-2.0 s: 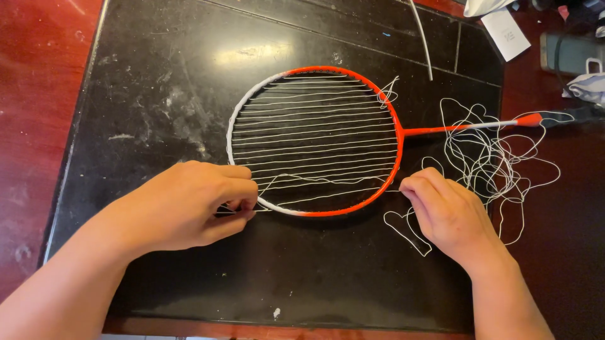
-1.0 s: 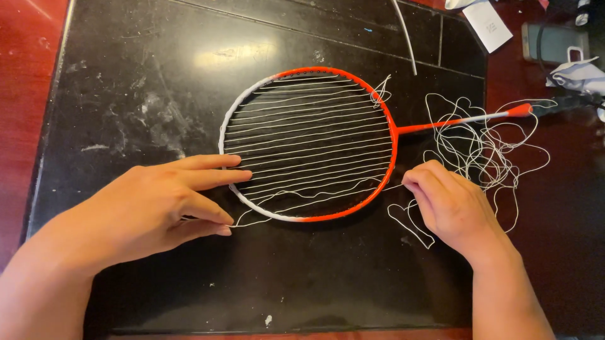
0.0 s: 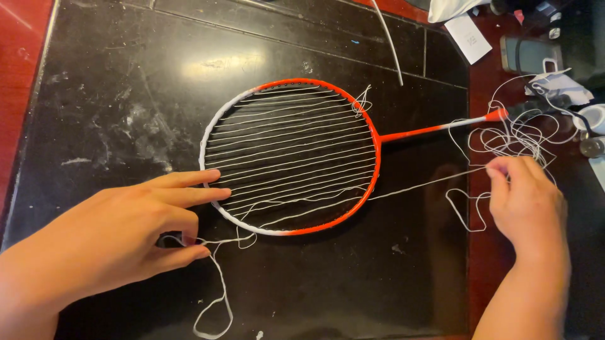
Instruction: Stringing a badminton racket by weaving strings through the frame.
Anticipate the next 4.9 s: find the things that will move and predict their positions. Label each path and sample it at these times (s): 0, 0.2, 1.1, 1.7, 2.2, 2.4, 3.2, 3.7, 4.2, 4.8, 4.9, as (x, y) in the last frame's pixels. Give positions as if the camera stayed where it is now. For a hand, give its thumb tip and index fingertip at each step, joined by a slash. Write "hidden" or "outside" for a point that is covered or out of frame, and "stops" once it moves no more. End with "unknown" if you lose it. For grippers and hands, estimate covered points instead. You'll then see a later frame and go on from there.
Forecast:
orange and white badminton racket: (293, 157) (292, 157) (286, 158) (286, 160) (283, 158) (283, 157) (288, 158) (288, 170) (288, 160) stops
long tangled white racket string: (515, 151) (536, 148) (466, 161) (502, 146) (477, 164) stops
left hand: (199, 254)/(167, 252) (206, 250)/(170, 246) (234, 252)/(241, 233) (237, 262)/(239, 234) (228, 240)/(227, 228) (225, 232)/(228, 218) (265, 276)/(276, 262) (201, 275)/(210, 273) (244, 257)/(229, 246) (225, 277)/(199, 265) (232, 292)/(202, 279)
right hand: (494, 170)/(496, 171) (530, 172)/(532, 177) (378, 198)/(382, 192) (439, 177)/(444, 172) (365, 209)/(369, 195) (366, 202)/(370, 198) (381, 202)/(384, 197) (382, 203)/(385, 199) (390, 208)/(366, 196) stops

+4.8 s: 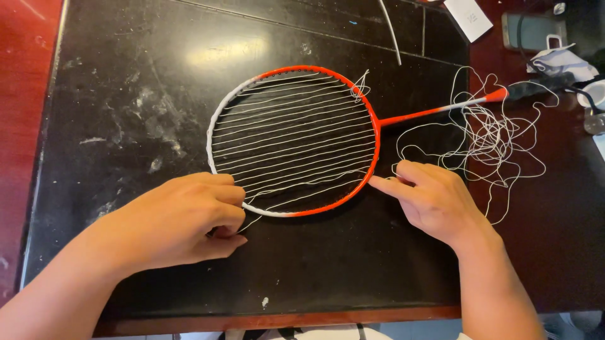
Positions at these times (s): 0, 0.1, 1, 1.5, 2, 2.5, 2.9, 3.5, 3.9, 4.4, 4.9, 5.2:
orange and white badminton racket: (297, 141) (298, 141) (297, 146) (299, 142) (298, 142) (296, 139) (300, 142) (287, 149) (289, 147) (286, 148) stops
long tangled white racket string: (487, 139) (489, 138) (485, 139) (486, 138) (484, 139) (483, 135) (484, 136) (527, 125) (538, 122) (494, 132) stops
left hand: (236, 249)/(212, 237) (244, 261)/(215, 248) (224, 211)/(268, 201) (222, 203)/(253, 182) (207, 157)/(226, 146) (235, 207)/(243, 173) (239, 210)/(228, 185) (227, 201)/(205, 187) (227, 199)/(214, 187) (251, 241)/(245, 233) (224, 239)/(227, 232) (221, 236)/(222, 230)
right hand: (399, 191)/(374, 179) (399, 191)/(374, 179) (402, 193)/(371, 178) (404, 195)/(372, 179) (405, 196)/(374, 180) (404, 190)/(385, 174) (412, 190)/(393, 176) (514, 161)/(497, 148) (519, 156)/(536, 134) (370, 194)/(375, 178) (377, 193)/(365, 181) (379, 197)/(362, 184)

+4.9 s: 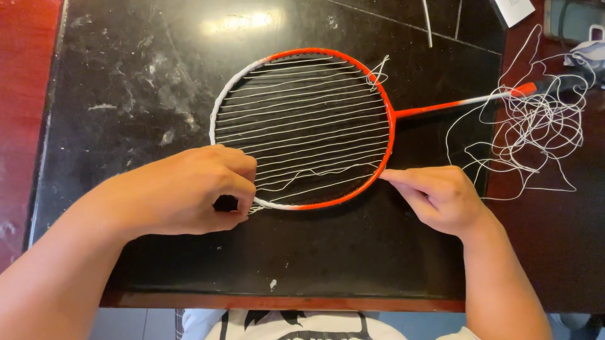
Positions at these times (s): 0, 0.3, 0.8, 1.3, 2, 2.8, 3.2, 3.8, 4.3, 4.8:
orange and white badminton racket: (305, 128) (304, 129) (304, 127) (306, 128) (305, 127) (312, 119) (312, 118) (320, 118) (318, 112) (320, 108)
long tangled white racket string: (537, 127) (535, 129) (535, 128) (536, 127) (537, 128) (542, 149) (543, 151) (544, 177) (548, 175) (562, 160)
left hand: (237, 221)/(241, 213) (234, 218)/(236, 212) (255, 210)/(250, 203) (244, 210)/(240, 202) (255, 198)/(245, 191) (242, 165)/(228, 162) (240, 184)/(232, 172) (228, 173)/(218, 164) (225, 166)/(218, 157) (226, 173)/(223, 162)
right hand: (396, 184)/(384, 171) (397, 188)/(380, 174) (395, 185)/(380, 170) (398, 184)/(382, 170) (394, 184)/(381, 171) (397, 189)/(378, 173) (398, 187)/(381, 172) (403, 189)/(385, 179) (401, 191)/(391, 181) (422, 187)/(417, 175)

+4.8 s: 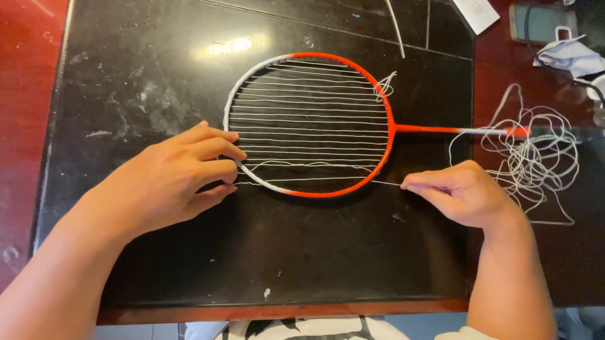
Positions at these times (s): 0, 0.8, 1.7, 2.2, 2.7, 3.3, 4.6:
orange and white badminton racket: (312, 126) (311, 124) (302, 125) (304, 120) (304, 118) (301, 117) (303, 122)
long tangled white racket string: (536, 159) (530, 144) (540, 126) (540, 116) (526, 119) (517, 118) (523, 118)
left hand: (228, 191)/(225, 181) (255, 198)/(243, 178) (249, 207)/(242, 183) (247, 189)/(252, 182) (259, 205)/(246, 191) (242, 196)/(239, 190) (231, 186)/(239, 175)
right hand: (415, 193)/(409, 183) (420, 181)/(414, 172) (457, 156)/(456, 145) (457, 150)/(457, 140) (372, 178)/(376, 164) (404, 164)/(388, 154) (451, 151)/(437, 145)

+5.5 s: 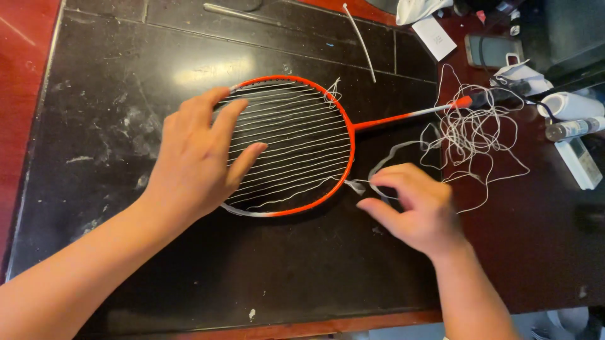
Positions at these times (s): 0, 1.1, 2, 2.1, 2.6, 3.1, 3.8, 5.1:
orange and white badminton racket: (279, 145) (275, 175) stops
long tangled white racket string: (470, 136) (456, 147) (458, 145) (457, 145) (443, 146) (437, 148) (431, 153) (427, 160)
left hand: (258, 147)/(242, 99) (262, 109)/(253, 109) (263, 116)/(255, 113) (264, 119)/(257, 114) (359, 265)/(351, 246) (350, 278)/(356, 260) (354, 299)/(355, 276) (319, 233)/(315, 224)
right hand: (363, 203)/(375, 181) (350, 215)/(382, 221) (373, 210)/(410, 216) (377, 210)/(403, 211) (349, 268)/(369, 187) (327, 283)/(357, 210) (322, 298)/(345, 245) (348, 235)/(360, 238)

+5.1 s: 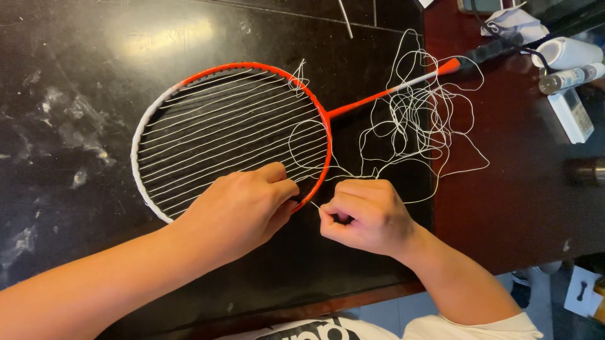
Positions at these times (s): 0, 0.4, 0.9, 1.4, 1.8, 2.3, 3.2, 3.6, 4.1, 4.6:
orange and white badminton racket: (234, 146) (235, 147) (235, 146) (234, 146) (235, 146) (236, 148) (219, 159) (215, 164) (223, 159) (226, 159)
long tangled white racket string: (417, 123) (417, 123) (417, 123) (417, 123) (417, 124) (418, 122) (365, 148) (363, 151) (373, 151) (375, 152)
left hand: (293, 211)/(288, 201) (291, 211)/(283, 203) (292, 211)/(282, 202) (290, 210)/(282, 201) (292, 209)/(286, 200) (291, 207)/(291, 196) (194, 271)/(186, 259) (203, 259)/(200, 244) (199, 263)/(201, 244) (196, 262)/(208, 246)
right hand: (326, 210)/(339, 214) (324, 210)/(337, 214) (324, 209)/(341, 215) (326, 207)/(344, 215) (324, 204)/(343, 215) (314, 208)/(318, 194) (244, 271)/(220, 243) (243, 237)/(240, 231) (252, 233)/(245, 226) (250, 235)/(243, 228)

